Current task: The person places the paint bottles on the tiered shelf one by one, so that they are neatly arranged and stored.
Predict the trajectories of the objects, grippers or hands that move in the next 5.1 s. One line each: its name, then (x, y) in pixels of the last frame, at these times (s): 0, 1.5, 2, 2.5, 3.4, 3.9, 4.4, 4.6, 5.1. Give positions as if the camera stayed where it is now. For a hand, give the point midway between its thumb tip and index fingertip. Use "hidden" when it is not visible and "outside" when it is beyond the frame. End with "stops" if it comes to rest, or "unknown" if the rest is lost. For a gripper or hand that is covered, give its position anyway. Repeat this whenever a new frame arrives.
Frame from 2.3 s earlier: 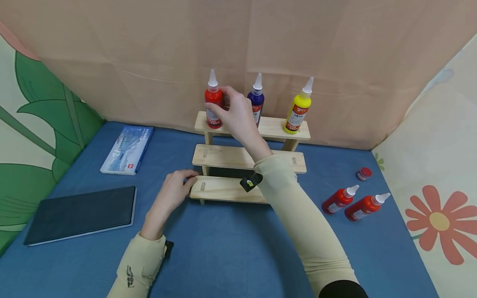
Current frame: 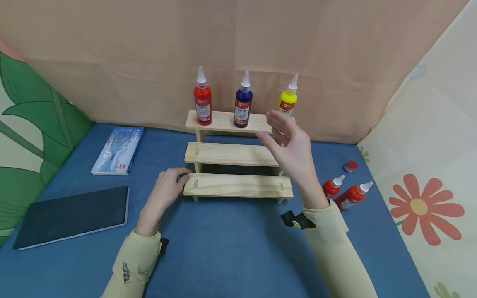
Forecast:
right hand: (261, 122) (367, 168) (371, 182) (357, 186) (348, 189) (349, 190) (353, 188) stops

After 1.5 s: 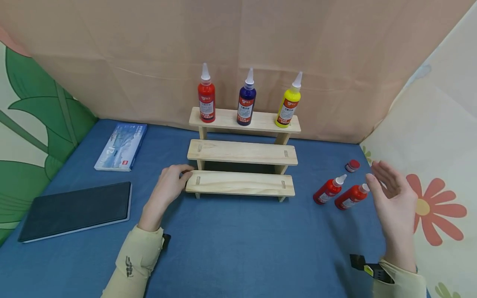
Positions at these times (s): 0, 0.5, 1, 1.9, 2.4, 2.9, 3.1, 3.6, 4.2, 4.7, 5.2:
orange-red paint bottle: (352, 197) (352, 197) (352, 196) (353, 196) (353, 196) (356, 195) (357, 195) (359, 197) (357, 196) (351, 182) (336, 160)
right hand: (370, 168) (373, 181) (359, 186) (350, 189) (351, 190) (355, 187) (355, 187) (357, 188) (357, 187) (351, 173) (334, 151)

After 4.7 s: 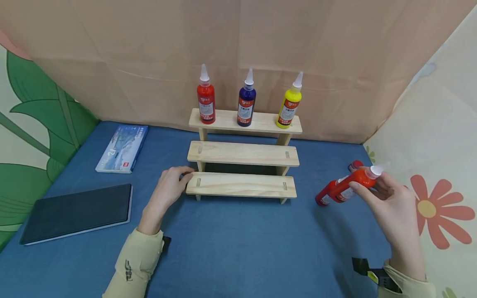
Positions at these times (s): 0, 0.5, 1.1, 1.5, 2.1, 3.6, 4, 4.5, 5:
orange-red paint bottle: (353, 184) (338, 161) (316, 147) (302, 143) (288, 143) stops
right hand: (353, 175) (336, 152) (312, 138) (299, 135) (284, 136) (296, 139) (307, 143) (320, 147) (332, 155)

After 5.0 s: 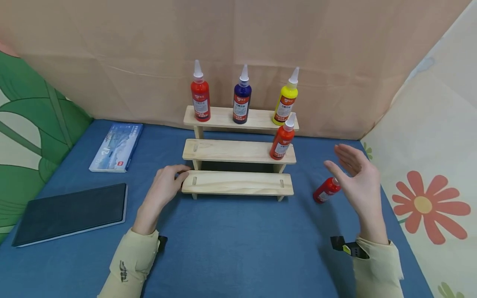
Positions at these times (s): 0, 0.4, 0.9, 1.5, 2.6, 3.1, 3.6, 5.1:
right hand: (329, 152) (336, 160) (334, 169) (328, 178) (325, 182) (326, 183) (327, 181) (321, 179)

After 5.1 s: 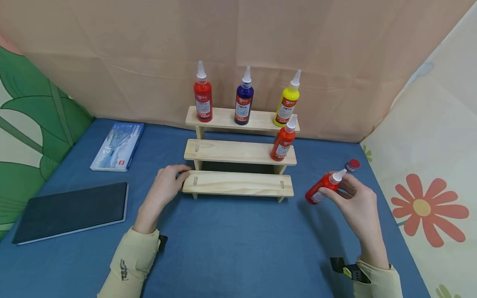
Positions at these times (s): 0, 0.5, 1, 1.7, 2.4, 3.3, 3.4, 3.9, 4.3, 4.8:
red paint bottle: (323, 188) (316, 184) (308, 182) (291, 175) (278, 167) (266, 160) (264, 158) (258, 144) (253, 140) (247, 138)
right hand: (322, 180) (316, 177) (306, 173) (289, 167) (276, 159) (264, 152) (262, 149) (254, 135) (248, 130) (241, 128)

